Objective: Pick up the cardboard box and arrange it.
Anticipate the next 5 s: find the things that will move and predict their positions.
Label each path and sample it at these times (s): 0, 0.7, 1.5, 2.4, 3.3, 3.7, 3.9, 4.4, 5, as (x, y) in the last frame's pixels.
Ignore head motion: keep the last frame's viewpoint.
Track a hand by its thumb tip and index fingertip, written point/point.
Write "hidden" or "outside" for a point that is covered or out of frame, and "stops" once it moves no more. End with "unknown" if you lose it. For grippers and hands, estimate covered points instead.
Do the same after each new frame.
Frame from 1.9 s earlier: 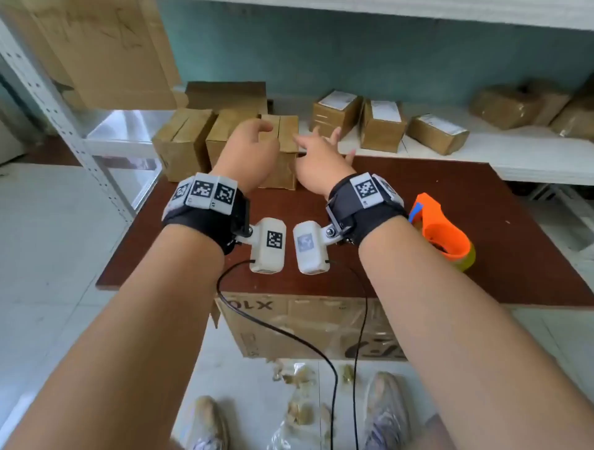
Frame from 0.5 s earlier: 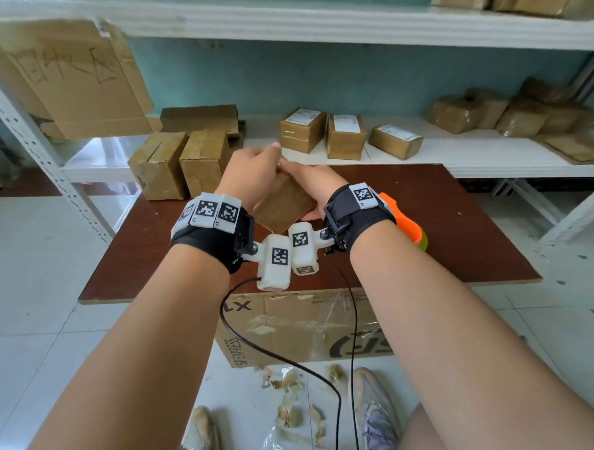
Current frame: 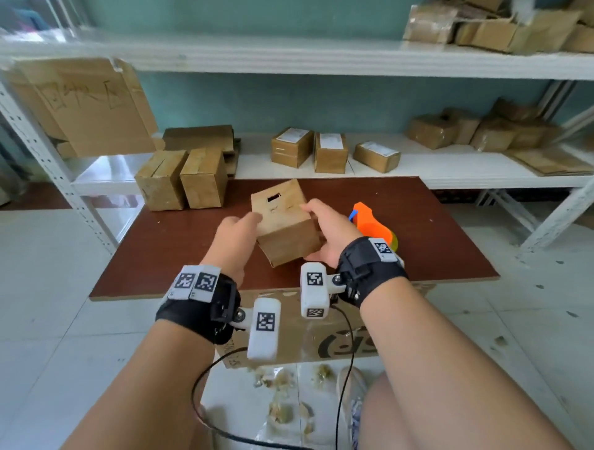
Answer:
small cardboard box with a hole: (286, 223) (261, 223) (272, 243) (273, 244) (280, 249) (278, 250) (278, 249) (280, 249) (283, 250)
left hand: (257, 212)/(247, 216) (242, 227)/(251, 230) (261, 228)/(258, 253) (261, 229)/(252, 250) (252, 229)/(260, 248) (261, 232)/(269, 236) (263, 232)/(272, 237) (258, 233)/(260, 230) (261, 224)/(267, 244)
right hand: (299, 207)/(298, 216) (266, 232)/(283, 218) (270, 232)/(280, 242) (275, 228)/(297, 246) (261, 233)/(306, 208) (267, 223)/(306, 216) (293, 212)/(308, 216) (296, 202)/(302, 222) (280, 234)/(295, 240)

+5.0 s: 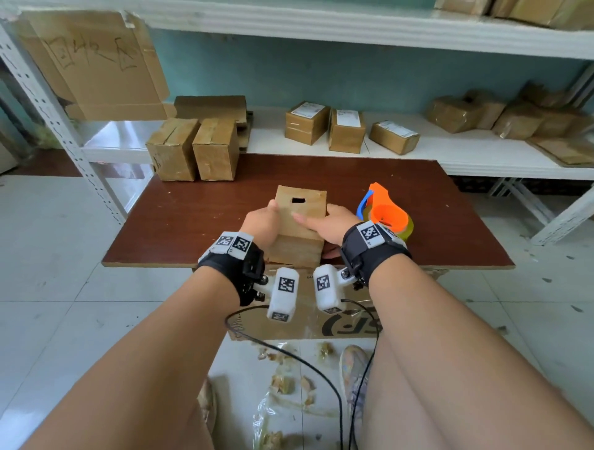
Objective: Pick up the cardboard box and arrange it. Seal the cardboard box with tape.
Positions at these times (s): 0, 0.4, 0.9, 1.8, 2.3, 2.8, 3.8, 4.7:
small cardboard box with a hole: (298, 225) (306, 246) (313, 258) (304, 239) (303, 228) (299, 262) stops
orange and blue tape dispenser: (386, 212) (386, 212) (386, 212) (386, 212) (387, 210) (400, 192) (321, 195) (318, 200)
left hand: (275, 198)/(280, 220) (289, 213)/(270, 242) (305, 217)/(273, 229) (276, 212)/(268, 228) (276, 213)/(261, 220) (273, 184)/(249, 175) (290, 162)/(310, 185) (285, 187)/(294, 184)
right hand: (295, 209)/(309, 216) (298, 204)/(322, 220) (313, 207)/(325, 211) (338, 193)/(334, 206) (349, 215)/(378, 214) (408, 180)/(408, 194) (321, 175)/(309, 186) (312, 217)/(341, 221)

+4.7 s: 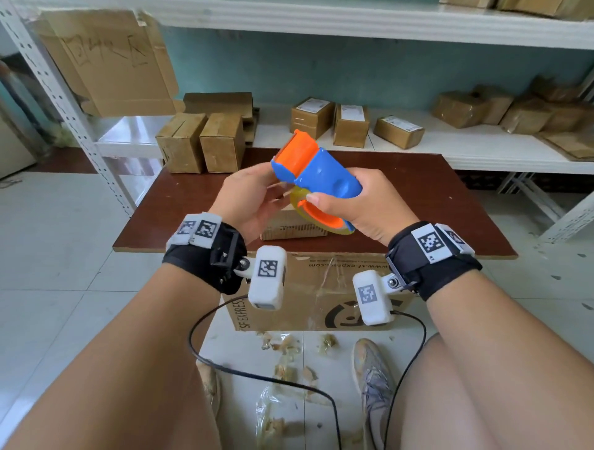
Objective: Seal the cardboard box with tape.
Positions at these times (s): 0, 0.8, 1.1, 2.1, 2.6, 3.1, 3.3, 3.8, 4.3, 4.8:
orange and blue tape dispenser: (316, 181) (315, 196) (309, 197) (322, 196) (348, 214) (363, 188) (363, 170) (345, 177) (335, 189) (355, 203)
left hand: (286, 172)/(295, 169) (280, 169)/(284, 171) (278, 165)/(280, 169) (276, 156)/(282, 169) (248, 142)/(242, 137) (271, 143)/(294, 174) (285, 163)/(318, 207) (311, 193)/(311, 197) (298, 196)/(299, 192) (266, 163)/(264, 166)
right hand: (311, 197)/(340, 204) (307, 216)/(339, 212) (304, 219)/(330, 215) (318, 223)/(348, 212) (340, 203)/(385, 218) (376, 164)/(401, 199) (384, 141)/(408, 190) (372, 145)/(375, 193) (353, 161)/(378, 202) (353, 188)/(392, 210)

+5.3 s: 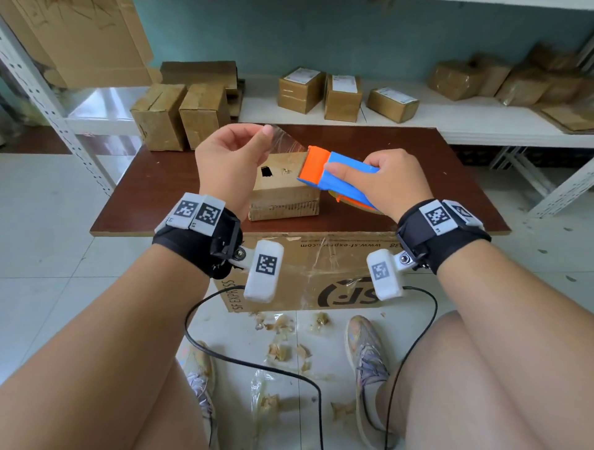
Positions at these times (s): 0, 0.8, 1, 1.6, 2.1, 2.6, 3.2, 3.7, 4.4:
orange and blue tape dispenser: (340, 178) (363, 166) (376, 169) (377, 178) stops
strip of clear tape: (287, 143) (331, 160) (343, 165) (293, 144) (282, 153) (285, 161) (287, 165) (288, 158) (285, 174)
left hand: (270, 130)/(266, 135) (346, 155)/(338, 158) (334, 147)/(328, 150) (278, 135)/(275, 140) (273, 141)/(270, 147) (265, 147)/(264, 160) (270, 155)/(271, 165) (269, 148)/(263, 156) (267, 165)/(255, 165)
right hand: (330, 163)/(379, 183) (354, 142)/(387, 170) (366, 161)/(390, 182) (309, 157)/(312, 159) (290, 166)/(293, 170) (298, 156)/(298, 161) (303, 153)/(308, 162) (307, 144)/(312, 156) (297, 160)/(304, 170)

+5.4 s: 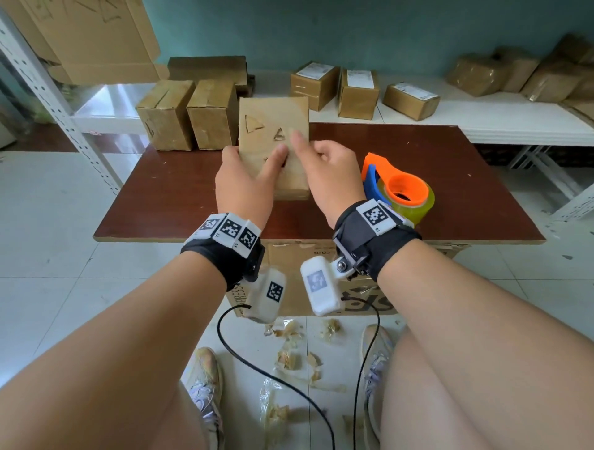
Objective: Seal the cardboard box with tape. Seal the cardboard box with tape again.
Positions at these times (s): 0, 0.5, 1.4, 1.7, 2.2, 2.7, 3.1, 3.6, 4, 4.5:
small cardboard box with a hole: (274, 145) (291, 133) (272, 200) stops
orange and blue tape dispenser: (398, 189) (398, 189) (404, 178) (400, 136) (361, 188) (338, 191) (320, 190) (313, 194) (312, 191) (315, 187)
left hand: (282, 144)/(256, 156) (254, 128)/(263, 128) (234, 145)/(219, 142) (232, 127)/(237, 115) (309, 129)/(298, 109) (286, 121)/(289, 124) (273, 117)/(261, 142) (255, 126)/(272, 150) (272, 148)/(278, 156) (269, 146)/(272, 158)
right hand: (296, 131)/(302, 162) (300, 135)/(319, 152) (370, 192)/(391, 205) (403, 130)/(388, 137) (358, 144)/(353, 179) (326, 182)/(300, 206) (319, 159)/(313, 189) (326, 158)/(323, 190) (318, 161)/(351, 202) (321, 161)/(356, 201)

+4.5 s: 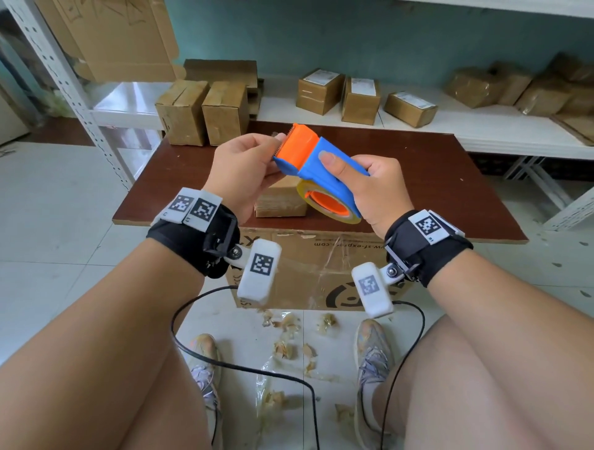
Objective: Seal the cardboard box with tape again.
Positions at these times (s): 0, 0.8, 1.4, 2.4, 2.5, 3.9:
small cardboard box with a hole: (281, 197) (281, 197) (281, 197) (281, 197) (281, 197) (283, 177)
orange and blue tape dispenser: (319, 174) (317, 175) (323, 184) (363, 179) (371, 162) (377, 184)
strip of clear tape: hidden hidden (282, 151) hidden hidden (312, 156)
left hand: (280, 140)/(281, 151) (277, 143)/(273, 154) (269, 143)/(275, 149) (330, 119)/(322, 132) (310, 119)/(305, 129) (276, 165)/(250, 149)
right hand: (325, 155)/(355, 192) (317, 164)/(347, 192) (323, 173)/(356, 195) (362, 155)/(390, 178) (372, 149)/(396, 175) (319, 153)/(318, 161)

